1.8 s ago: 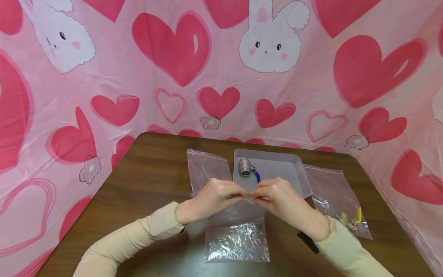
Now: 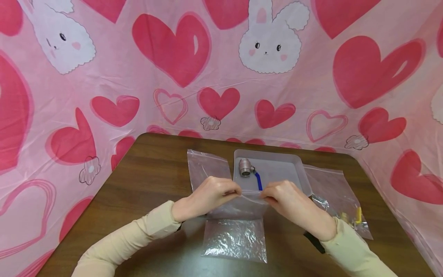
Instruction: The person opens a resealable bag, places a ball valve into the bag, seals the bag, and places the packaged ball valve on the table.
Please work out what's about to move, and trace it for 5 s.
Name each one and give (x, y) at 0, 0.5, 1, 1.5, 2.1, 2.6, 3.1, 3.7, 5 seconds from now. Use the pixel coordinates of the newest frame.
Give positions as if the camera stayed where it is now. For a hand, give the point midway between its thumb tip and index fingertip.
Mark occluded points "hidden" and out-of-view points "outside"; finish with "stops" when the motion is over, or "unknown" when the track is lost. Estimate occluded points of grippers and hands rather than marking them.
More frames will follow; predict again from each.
clear resealable plastic bag: (236, 222) (238, 224) (239, 224) (242, 221) (246, 222) (247, 221) stops
left hand: (241, 197) (239, 196) (239, 199) (236, 199) (233, 199) (230, 196) (232, 202) (239, 198) (239, 196)
right hand: (265, 201) (264, 205) (267, 202) (271, 200) (273, 200) (274, 201) (275, 200) (270, 206) (270, 206)

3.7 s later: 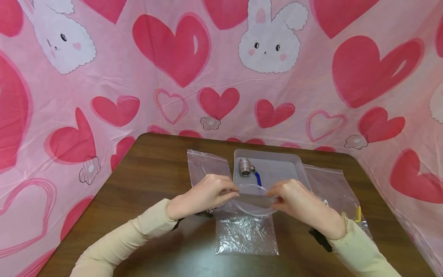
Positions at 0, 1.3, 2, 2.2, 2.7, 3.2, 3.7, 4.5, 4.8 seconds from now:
right hand: (270, 205) (269, 205) (270, 173) (269, 167) (262, 167) (256, 169) (254, 172) stops

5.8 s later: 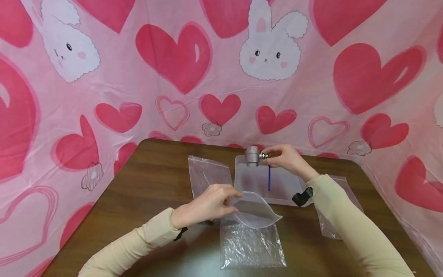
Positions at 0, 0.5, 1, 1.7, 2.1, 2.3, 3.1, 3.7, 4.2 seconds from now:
steel ball valve with blue handle: (256, 157) (259, 154) (252, 164) (248, 196) (247, 198) (245, 200) (246, 201) (247, 202) (248, 205)
right hand: (263, 159) (268, 155) (263, 166) (260, 195) (258, 198) (257, 200) (258, 201) stops

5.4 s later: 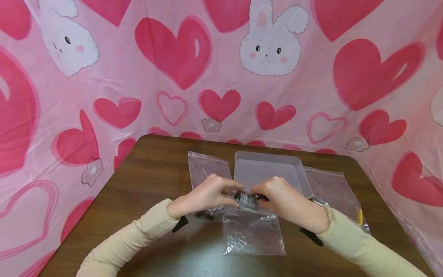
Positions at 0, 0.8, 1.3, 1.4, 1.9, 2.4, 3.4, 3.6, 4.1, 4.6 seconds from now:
clear resealable plastic bag: (253, 222) (255, 226) (253, 232) (252, 233) (250, 236) (251, 237) (250, 233) (252, 228) (257, 211) (259, 207)
steel ball valve with blue handle: (248, 201) (246, 204) (243, 210) (243, 212) (245, 221) (253, 223) (250, 221) (250, 226) stops
left hand: (242, 200) (234, 203) (235, 204) (235, 205) (236, 206) (237, 205) (234, 199) (232, 195) (232, 187) (232, 183)
right hand: (257, 200) (255, 203) (253, 210) (253, 211) (252, 216) (266, 208) (285, 210) (284, 204) (293, 194) (301, 192)

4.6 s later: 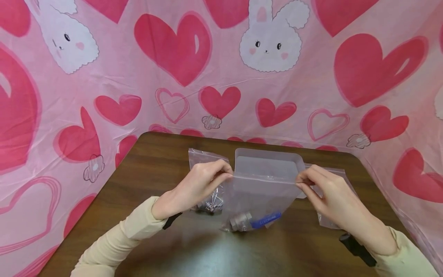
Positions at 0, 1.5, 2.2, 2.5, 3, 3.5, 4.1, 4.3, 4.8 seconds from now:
left hand: (232, 179) (239, 180) (247, 182) (250, 184) (251, 183) (252, 184) (235, 181) (235, 175) (232, 173)
right hand: (300, 188) (284, 189) (275, 184) (272, 184) (264, 186) (260, 188) (276, 183) (287, 184) (295, 187)

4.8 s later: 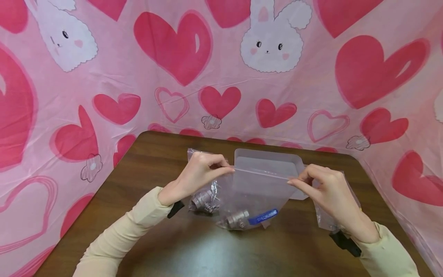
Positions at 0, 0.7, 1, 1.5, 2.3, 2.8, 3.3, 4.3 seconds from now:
clear resealable plastic bag: (255, 199) (257, 199) (258, 201) (261, 203) (257, 200) (254, 201) (249, 200) (237, 199)
steel ball valve with blue handle: (244, 220) (243, 219) (243, 219) (243, 220) (242, 218) (240, 218) (237, 215) (226, 217)
left hand: (232, 174) (234, 174) (237, 176) (240, 178) (235, 173) (230, 170) (228, 170) (216, 169)
right hand: (296, 189) (301, 192) (304, 194) (302, 198) (268, 217) (266, 214) (263, 210) (250, 210)

